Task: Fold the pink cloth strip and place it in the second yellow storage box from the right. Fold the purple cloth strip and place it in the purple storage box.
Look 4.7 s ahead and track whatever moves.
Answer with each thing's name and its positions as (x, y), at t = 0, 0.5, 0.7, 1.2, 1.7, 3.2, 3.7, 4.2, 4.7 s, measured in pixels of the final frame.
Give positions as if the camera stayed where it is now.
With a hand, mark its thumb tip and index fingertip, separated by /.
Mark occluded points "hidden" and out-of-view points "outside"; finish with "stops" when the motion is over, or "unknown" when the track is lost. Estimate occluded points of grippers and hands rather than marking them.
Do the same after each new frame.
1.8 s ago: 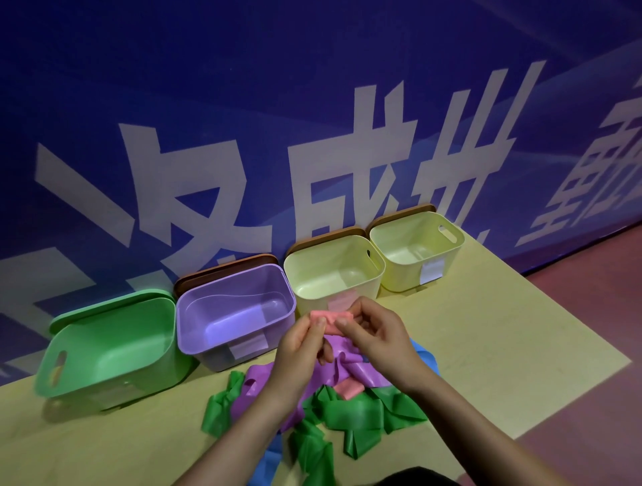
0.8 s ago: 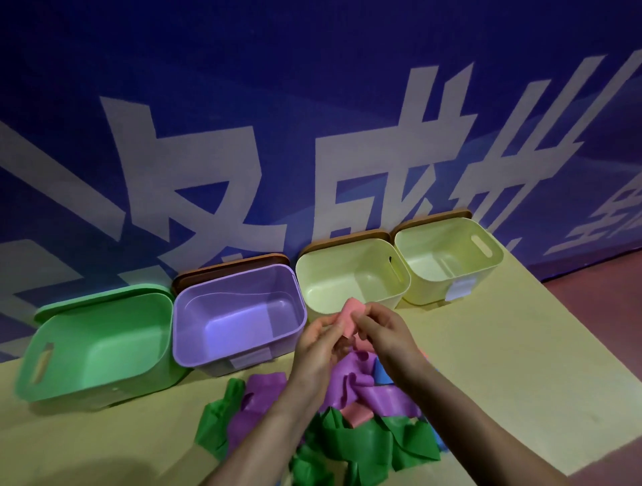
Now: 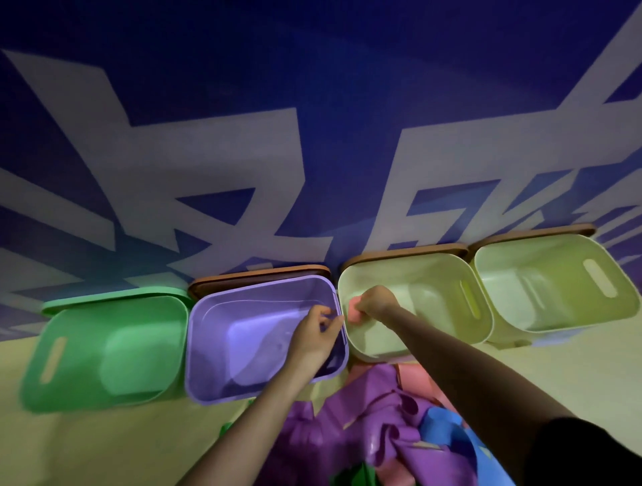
purple cloth strip: hidden hidden hidden hidden hidden (402, 442) (401, 427) (397, 468) (399, 471)
left hand: (341, 316)/(334, 316) (341, 314)/(334, 314) (340, 316)/(334, 317) (340, 316)/(334, 318) (338, 319)/(336, 325) (395, 461)/(384, 460) (359, 431)/(363, 448) (309, 429)/(324, 445) (324, 473)/(322, 483)
right hand: (356, 309)/(356, 312) (353, 305)/(353, 308) (354, 304)/(359, 308) (358, 300)/(374, 312) (359, 303)/(378, 315) (424, 475)/(428, 444) (450, 438)/(467, 462) (490, 477)/outside outside

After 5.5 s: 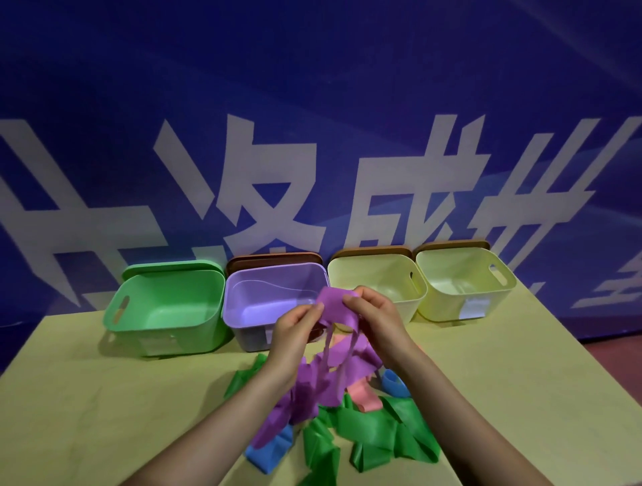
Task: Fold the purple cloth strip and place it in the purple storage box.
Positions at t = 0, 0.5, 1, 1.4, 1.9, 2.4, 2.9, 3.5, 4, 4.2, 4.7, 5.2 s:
purple cloth strip: (337, 311) (324, 330) (336, 320) (324, 311) (303, 309) (291, 309) (309, 315) (338, 366) (351, 341) (344, 361) (340, 347) (338, 353)
left hand: (321, 306)/(328, 311) (325, 293)/(332, 295) (325, 290)/(337, 291) (303, 269)/(315, 267) (251, 242)/(269, 240) (231, 248)/(242, 245) (255, 261)/(272, 258) (343, 299)/(351, 285) (354, 319)/(363, 311) (343, 314)/(354, 314) (333, 306)/(350, 315) (338, 307)/(351, 313)
right hand: (339, 300)/(347, 309) (337, 314)/(337, 305) (340, 297)/(345, 313) (317, 323)/(321, 340) (332, 350)/(328, 357) (347, 353)/(347, 364) (362, 378)/(358, 369) (347, 310)/(346, 317) (360, 311)/(361, 324) (359, 313)/(359, 311) (361, 319)/(350, 307) (362, 314)/(343, 307)

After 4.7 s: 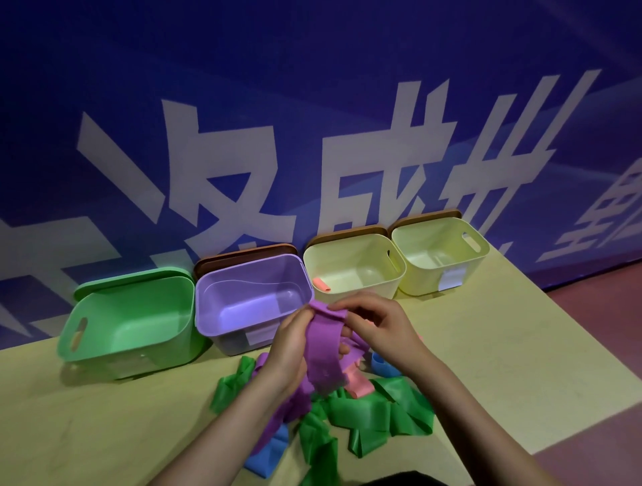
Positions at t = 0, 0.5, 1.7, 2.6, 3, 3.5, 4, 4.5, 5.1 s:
purple cloth strip: (325, 347) (323, 354) (347, 349) (360, 348) (358, 360) (345, 347) (351, 343) (347, 361) (348, 360)
left hand: (313, 303)/(332, 309) (318, 304)/(332, 308) (327, 306)/(337, 316) (357, 300)/(354, 316) (345, 302)/(351, 301) (344, 310)/(344, 315) (341, 305)/(355, 311) (327, 298)/(355, 305) (334, 303)/(351, 300)
right hand: (344, 313)/(331, 305) (344, 310)/(323, 305) (343, 306)/(344, 319) (362, 306)/(360, 318) (366, 308)/(363, 317) (360, 306)/(357, 316) (355, 308)/(352, 304) (361, 307)/(340, 295) (368, 313)/(340, 295)

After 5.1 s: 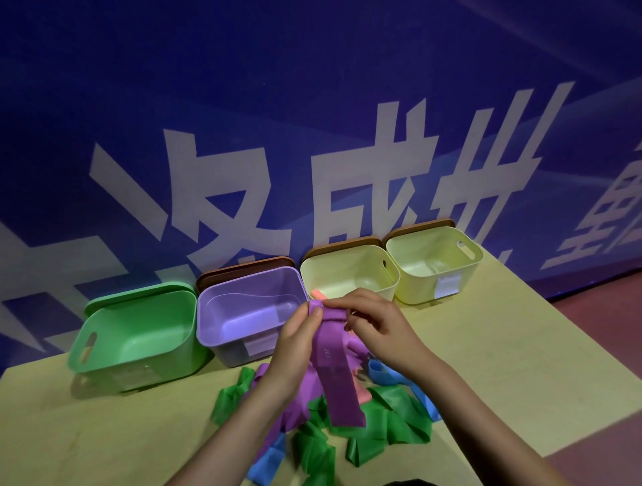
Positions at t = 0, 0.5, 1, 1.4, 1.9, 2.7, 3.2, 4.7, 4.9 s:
purple cloth strip: (333, 361) (335, 341) (333, 350) (329, 354) (335, 342) (333, 345) (329, 337) (338, 334) (336, 345)
left hand: (320, 307)/(335, 304) (328, 306)/(337, 316) (328, 302)/(342, 307) (318, 309)/(324, 325) (322, 311)/(328, 327) (321, 310)/(340, 316) (318, 315)/(331, 309) (330, 313)/(342, 312) (333, 312)/(346, 317)
right hand: (351, 315)/(324, 298) (340, 308)/(343, 326) (340, 308)/(344, 325) (338, 311)/(345, 332) (336, 320)/(339, 323) (337, 316)/(329, 308) (332, 314)/(328, 306) (341, 315)/(337, 309) (344, 315)/(342, 311)

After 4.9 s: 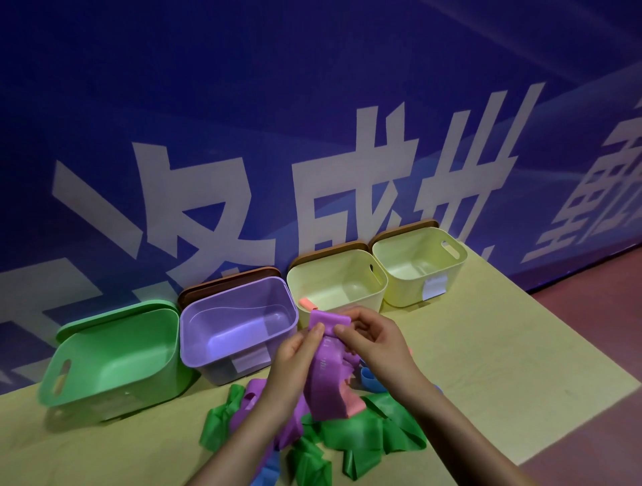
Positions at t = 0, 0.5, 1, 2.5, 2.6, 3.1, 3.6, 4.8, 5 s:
purple cloth strip: (327, 361) (324, 362) (326, 363) (326, 371) (326, 374) (328, 371) (327, 362) (321, 363) (321, 363)
left hand: (322, 326)/(336, 331) (314, 307)/(335, 325) (321, 323)/(332, 326) (315, 321)/(335, 335) (313, 324)/(334, 335) (311, 338)/(329, 340) (317, 331)/(330, 330) (318, 324)/(333, 334) (316, 324)/(331, 336)
right hand: (333, 329)/(331, 325) (337, 328)/(327, 316) (342, 331)/(325, 320) (335, 336)/(338, 336) (333, 337)/(336, 338) (330, 346)/(321, 334) (334, 334)/(327, 330) (328, 334)/(330, 336) (329, 333)/(327, 331)

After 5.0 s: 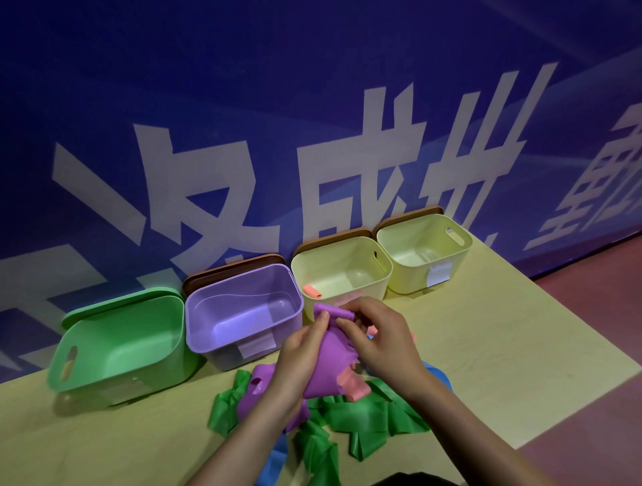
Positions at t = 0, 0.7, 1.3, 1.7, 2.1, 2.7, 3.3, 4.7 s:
purple cloth strip: (330, 348) (338, 345) (339, 342) (339, 341) (337, 341) (345, 330) (338, 328) (332, 328)
left hand: (325, 309)/(340, 322) (332, 311)/(348, 317) (333, 320)/(346, 321) (335, 318)/(338, 328) (333, 317)/(343, 321) (338, 327)/(348, 333) (327, 316)/(349, 327) (321, 331)/(335, 338)
right hand: (338, 319)/(336, 316) (349, 319)/(341, 307) (352, 318)/(341, 320) (344, 327)/(343, 328) (341, 326)/(350, 333) (352, 317)/(354, 321) (345, 322)/(338, 313) (333, 330)/(334, 328)

